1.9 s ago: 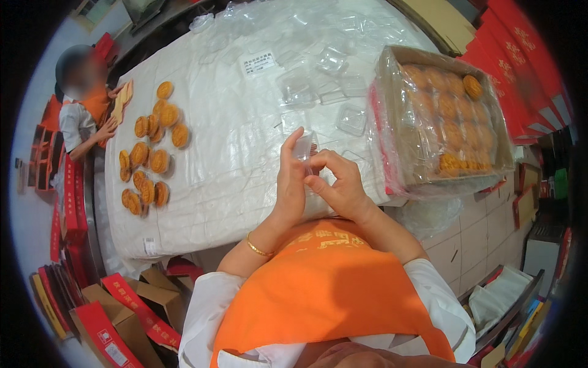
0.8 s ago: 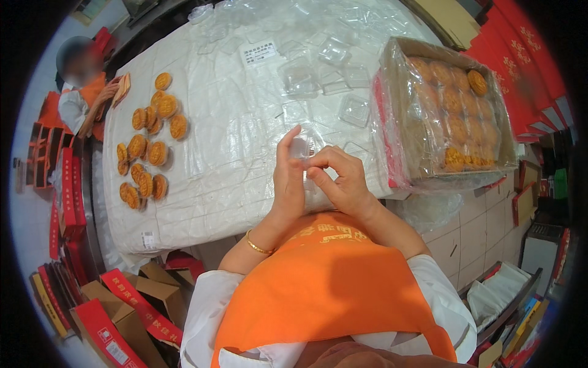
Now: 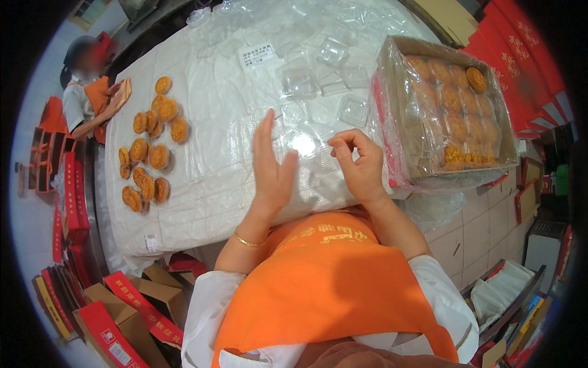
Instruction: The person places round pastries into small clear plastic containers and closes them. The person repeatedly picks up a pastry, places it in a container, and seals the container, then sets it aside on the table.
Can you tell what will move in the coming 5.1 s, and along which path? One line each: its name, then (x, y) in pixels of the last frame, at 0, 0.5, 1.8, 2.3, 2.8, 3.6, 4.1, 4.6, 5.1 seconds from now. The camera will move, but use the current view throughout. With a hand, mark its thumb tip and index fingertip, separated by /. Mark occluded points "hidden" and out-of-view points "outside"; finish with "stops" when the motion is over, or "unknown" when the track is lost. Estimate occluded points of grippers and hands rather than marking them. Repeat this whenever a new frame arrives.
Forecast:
small clear plastic container: (314, 147) (312, 153) (312, 158) (312, 159) (312, 154) (301, 150) (307, 152) (309, 160) (309, 166)
small clear plastic container: (287, 147) (254, 162) stops
left hand: (296, 146)/(270, 113) (319, 158)/(301, 123) (310, 170)/(308, 128) (308, 173)/(311, 130) (323, 178)/(301, 125) (306, 164)/(288, 123) (314, 169)/(296, 130) (316, 177)/(302, 129) (316, 179)/(303, 131)
right hand: (335, 144)/(333, 143) (325, 156)/(319, 152) (321, 166)/(319, 165) (323, 168)/(318, 169) (323, 168)/(322, 167) (321, 173)/(320, 174) (320, 172)/(322, 172) (324, 176)/(322, 178) (325, 175)/(321, 181)

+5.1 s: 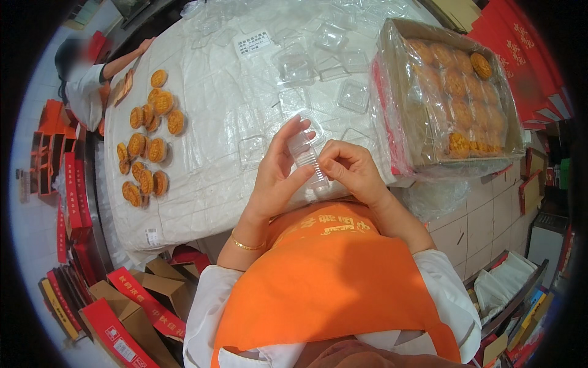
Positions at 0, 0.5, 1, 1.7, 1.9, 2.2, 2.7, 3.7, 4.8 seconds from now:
round golden mooncake: (481, 64) (481, 64) (481, 64) (475, 64) (474, 62) (401, 102) (285, 156) (223, 164) (139, 150)
small clear plastic container: (306, 154) (307, 160) (265, 149) (294, 155) (298, 154) (313, 143) (293, 158) (243, 163) (150, 150)
left hand: (313, 168)/(299, 117) (324, 172)/(311, 122) (261, 143)/(251, 121) (266, 132)/(295, 129) (270, 130)/(299, 128) (285, 124)/(314, 119) (273, 135)/(299, 123) (235, 152)/(238, 142) (151, 142)/(135, 149)
right hand: (323, 163)/(319, 169) (317, 169)/(318, 169) (348, 122)/(351, 107) (466, 64)/(480, 60) (467, 61)/(479, 56) (395, 121)/(405, 68) (298, 178)/(294, 138) (283, 189)/(258, 174) (308, 180)/(294, 172)

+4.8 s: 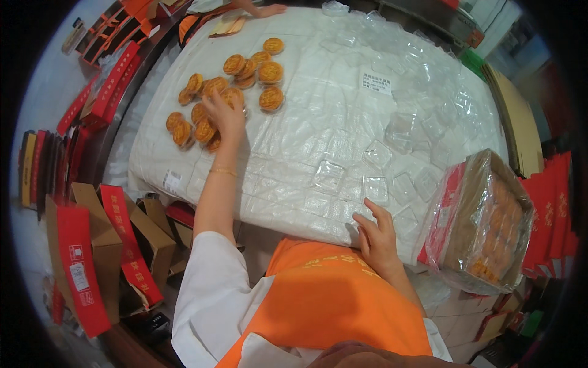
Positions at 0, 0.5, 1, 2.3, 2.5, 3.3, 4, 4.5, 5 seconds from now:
round golden mooncake: (230, 98) (237, 94) (282, 79) stops
small clear plastic container: (230, 103) (235, 100) (250, 87) stops
small clear plastic container: (329, 175) (329, 175) (329, 175) (368, 248) (371, 250) (491, 225) (434, 224) (434, 225) (435, 230)
thin translucent plastic sheet: (501, 225) (501, 225) (501, 225) (496, 228) (501, 233) (497, 240) (489, 221) stops
left hand: (234, 97)/(213, 90) (251, 101)/(225, 98) (278, 111)/(250, 97) (372, 241)/(376, 241) (375, 241)/(378, 241) (485, 229)/(489, 228) (438, 218)/(441, 215) (432, 228)/(434, 227) (433, 233)/(435, 231)
right hand: (362, 229)/(358, 218) (360, 230)/(359, 220) (368, 228)/(368, 218) (489, 213)/(491, 208) (498, 228)/(500, 221) (481, 226)/(487, 217) (512, 251)/(517, 250) (500, 261)/(500, 260) (497, 260)/(499, 263)

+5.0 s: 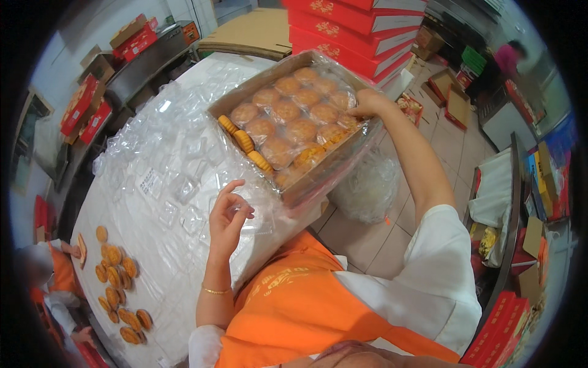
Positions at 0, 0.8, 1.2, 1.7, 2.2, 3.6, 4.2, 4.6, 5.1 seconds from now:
round golden mooncake: (277, 152) (277, 152) (277, 152) (277, 152) (277, 152) (212, 252) (180, 260) (142, 292) (137, 294)
small clear plastic container: (243, 206) (284, 245) (242, 237) (243, 238) (238, 235) (210, 256) (183, 264) (146, 294) (140, 296)
thin translucent plastic sheet: (296, 114) (244, 174) (373, 182) (363, 194) stops
left hand: (247, 208)/(245, 206) (280, 243)/(283, 235) (230, 227)/(230, 228) (230, 231)/(232, 230) (227, 229)/(231, 223) (203, 250)/(202, 238) (177, 266)/(172, 259) (141, 293)/(141, 298) (180, 231)/(161, 225)
right hand: (350, 111)/(358, 107) (326, 192)/(323, 184) (386, 191)/(385, 192) (386, 163)/(388, 158) (287, 155)/(274, 131) (210, 244)/(199, 229) (205, 255)/(186, 234) (229, 252)/(216, 245) (239, 248)/(228, 244)

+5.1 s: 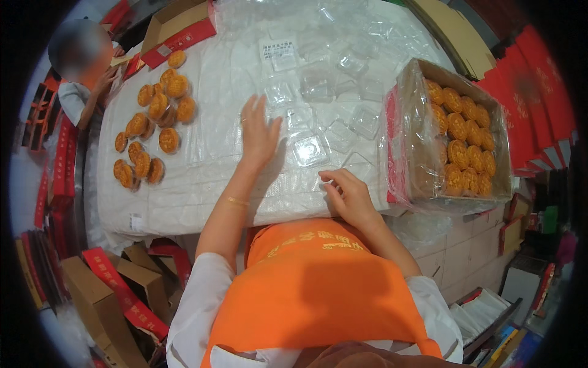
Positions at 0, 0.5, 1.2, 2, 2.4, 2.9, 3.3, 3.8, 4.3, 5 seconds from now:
round golden mooncake: (458, 154) (458, 154) (462, 146) (319, 162) (192, 137) (168, 136) (166, 136) (162, 139) (157, 141) (157, 141)
small clear plastic container: (299, 117) (295, 116) (325, 158) (317, 165) (193, 143) (170, 141) (168, 140) (164, 143) (160, 145) (160, 145)
small clear plastic container: (339, 135) (339, 135) (339, 135) (339, 135) (339, 135) (339, 135) (339, 135) (339, 135) (339, 135) (318, 138)
left hand: (276, 120)/(262, 98) (293, 118)/(291, 116) (316, 140)/(323, 143) (310, 157)/(314, 147) (185, 137)/(186, 131) (158, 136)/(149, 138) (166, 131)/(159, 126) (168, 136)/(154, 136) (306, 120)/(294, 104) (306, 130)/(304, 130)
right hand: (329, 186)/(323, 175) (375, 193)/(375, 183) (455, 150)/(471, 134) (321, 174)/(313, 150) (329, 174)/(322, 151) (335, 184)/(326, 173) (339, 187)/(330, 178) (339, 184)/(333, 175) (348, 197)/(343, 184) (334, 148)/(336, 135)

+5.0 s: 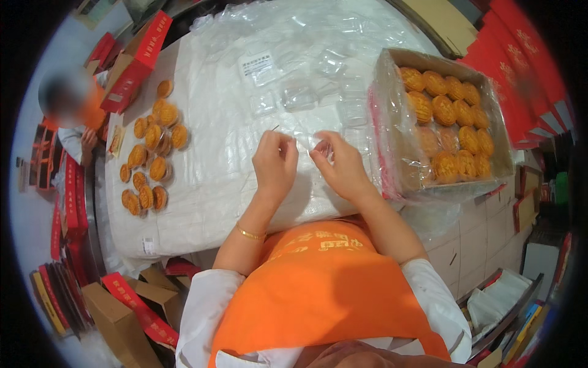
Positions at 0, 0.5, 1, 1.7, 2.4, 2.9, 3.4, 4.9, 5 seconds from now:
round golden mooncake: (419, 108) (419, 108) (428, 105) (349, 166) (310, 180) (294, 178) (219, 171) (158, 164) (155, 165)
small clear plastic container: (301, 147) (305, 180) (311, 183) (302, 177) (312, 182) (298, 180) (223, 175) (161, 168) (158, 168)
left hand: (288, 142)/(285, 142) (296, 165)/(306, 161) (306, 170)/(314, 167) (282, 164)/(298, 159) (297, 173)/(304, 161) (292, 182)/(286, 161) (217, 172)/(209, 162) (170, 162)/(147, 160) (167, 162)/(144, 162)
right hand: (317, 154)/(317, 141) (393, 138)/(392, 121) (422, 113)/(423, 94) (357, 172)/(368, 141) (318, 178)/(324, 154) (300, 174)/(309, 167) (290, 189)/(290, 171) (316, 204)/(311, 198) (315, 205)/(311, 199)

